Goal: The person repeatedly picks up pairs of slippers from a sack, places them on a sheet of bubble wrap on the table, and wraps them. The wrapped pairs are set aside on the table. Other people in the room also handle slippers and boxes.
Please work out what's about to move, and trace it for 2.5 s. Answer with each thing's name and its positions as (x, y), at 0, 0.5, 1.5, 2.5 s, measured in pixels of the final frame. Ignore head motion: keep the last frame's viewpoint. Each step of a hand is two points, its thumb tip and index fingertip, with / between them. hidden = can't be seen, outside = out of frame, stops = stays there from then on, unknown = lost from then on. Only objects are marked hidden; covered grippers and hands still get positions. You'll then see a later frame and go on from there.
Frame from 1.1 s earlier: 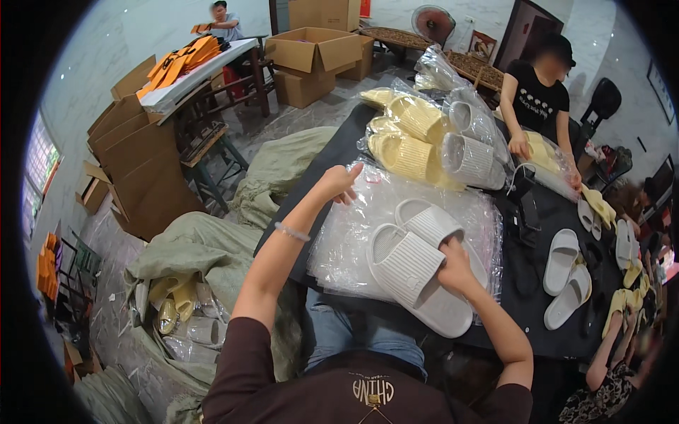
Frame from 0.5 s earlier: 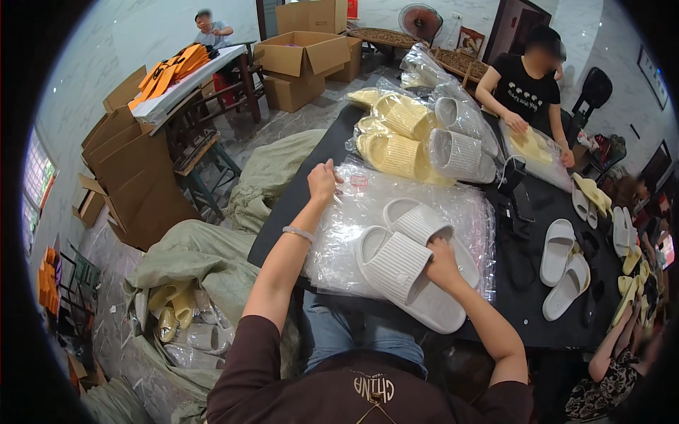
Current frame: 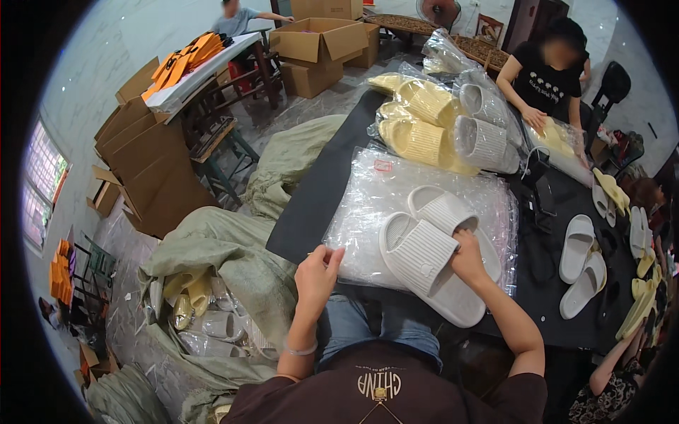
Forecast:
pair of white slide slippers: (439, 251) (442, 251) (430, 238) (465, 245)
left hand: (340, 250)/(330, 258) (356, 236)/(352, 219) (371, 215)/(366, 187) (377, 185)/(371, 162)
right hand: (448, 250)/(444, 239) (447, 246)/(446, 235) (436, 232)/(439, 226) (470, 239)/(479, 231)

